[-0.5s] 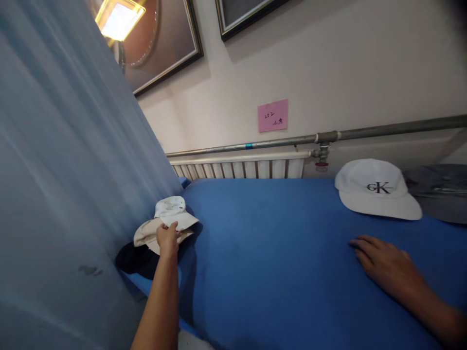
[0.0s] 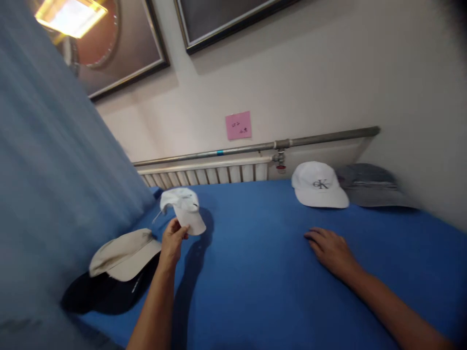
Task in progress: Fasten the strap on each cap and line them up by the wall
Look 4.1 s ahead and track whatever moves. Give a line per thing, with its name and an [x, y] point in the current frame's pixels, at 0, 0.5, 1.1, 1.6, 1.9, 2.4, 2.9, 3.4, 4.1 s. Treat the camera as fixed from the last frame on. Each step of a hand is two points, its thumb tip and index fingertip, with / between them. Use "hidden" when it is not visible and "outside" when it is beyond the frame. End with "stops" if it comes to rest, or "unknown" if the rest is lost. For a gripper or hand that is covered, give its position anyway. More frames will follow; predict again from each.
white cap with polo player logo: [184, 208] [294, 249] [275, 254] [279, 248] [280, 250] [286, 251] [275, 246] [271, 249] [271, 248]
left hand: [190, 223]/[185, 219] [252, 227]/[250, 229] [256, 237]/[260, 234] [254, 248]/[254, 248] [251, 248]/[251, 246] [282, 235]/[282, 232] [252, 234]/[249, 234] [254, 250]/[255, 246] [259, 249]/[258, 248]
right hand: [311, 239]/[302, 236] [313, 237]/[305, 227] [306, 250]/[298, 254] [308, 243]/[310, 246] [317, 241]/[309, 241] [291, 254]/[280, 250] [293, 335]/[274, 326] [298, 251]/[292, 245] [284, 254]/[281, 250]

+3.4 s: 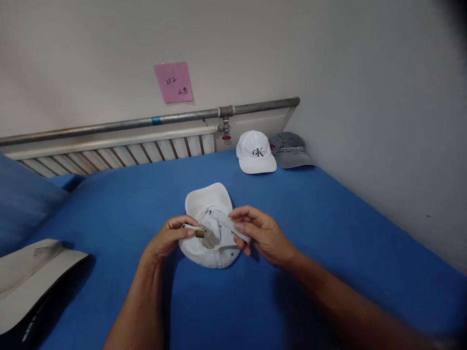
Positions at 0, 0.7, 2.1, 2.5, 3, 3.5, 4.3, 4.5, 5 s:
left hand: [195, 232]/[197, 226] [199, 229]/[200, 227] [207, 227]/[207, 231] [208, 227]/[207, 231] [209, 228]/[208, 231] [213, 228]/[209, 232] [211, 228]/[209, 225] stops
right hand: [234, 224]/[230, 218] [224, 228]/[221, 223] [222, 230]/[220, 226] [219, 232]/[217, 228] [219, 232]/[217, 227] [220, 234]/[217, 228] [216, 232]/[215, 229] [217, 231]/[217, 229] [219, 235]/[220, 226]

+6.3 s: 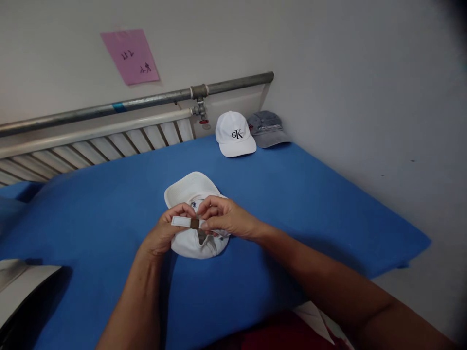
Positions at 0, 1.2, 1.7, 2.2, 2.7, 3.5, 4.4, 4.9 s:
left hand: [194, 224]/[192, 216] [173, 214]/[183, 220] [188, 225]/[181, 232] [192, 225]/[185, 233] [191, 225]/[187, 226] [198, 224]/[198, 229] [201, 236]/[199, 230] [203, 228]/[199, 226]
right hand: [203, 228]/[200, 214] [201, 223]/[202, 216] [201, 224]/[206, 220] [195, 234]/[192, 225] [199, 231]/[194, 221] [207, 231]/[206, 232] [201, 235]/[207, 238] [201, 227]/[211, 233]

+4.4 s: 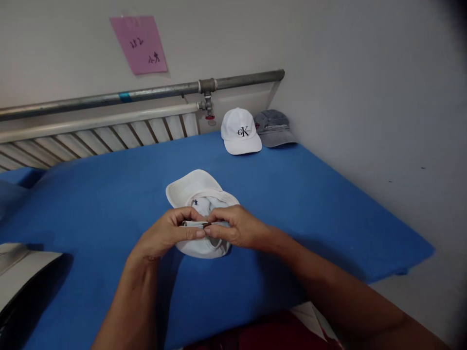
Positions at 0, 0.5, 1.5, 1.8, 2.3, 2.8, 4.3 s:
left hand: [205, 231]/[203, 225] [207, 223]/[203, 221] [199, 228]/[204, 220] [197, 237]/[200, 240] [196, 211]/[202, 201] [203, 214]/[200, 199] [205, 216]/[202, 203]
right hand: [205, 230]/[211, 233] [206, 222]/[215, 229] [208, 229]/[209, 231] [208, 234]/[209, 238] [210, 221]/[210, 222] [214, 213]/[212, 218] [211, 216]/[213, 216]

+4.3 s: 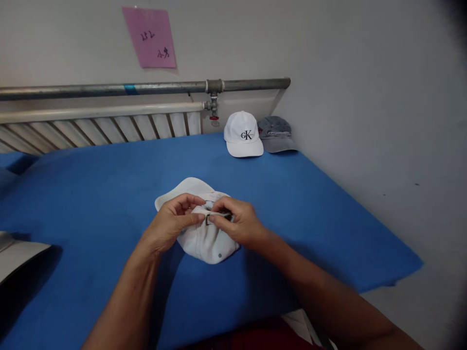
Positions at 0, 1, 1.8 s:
left hand: [207, 216]/[204, 202] [206, 214]/[213, 213] [211, 231]/[210, 237]
right hand: [212, 216]/[214, 216] [224, 214]/[223, 214] [226, 228]/[221, 214]

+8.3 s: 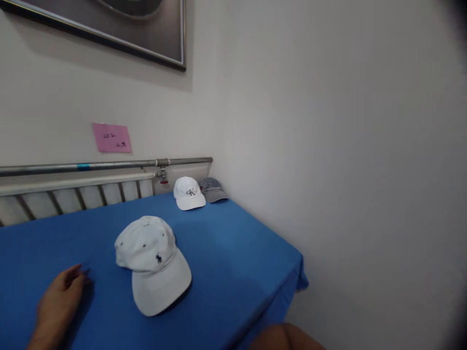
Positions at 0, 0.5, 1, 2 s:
white cap with polo player logo: [153, 260] [153, 260] [154, 252] [133, 264]
left hand: [85, 271]/[86, 264] [105, 267]/[108, 266] [136, 264]/[136, 268] [108, 260]/[119, 249]

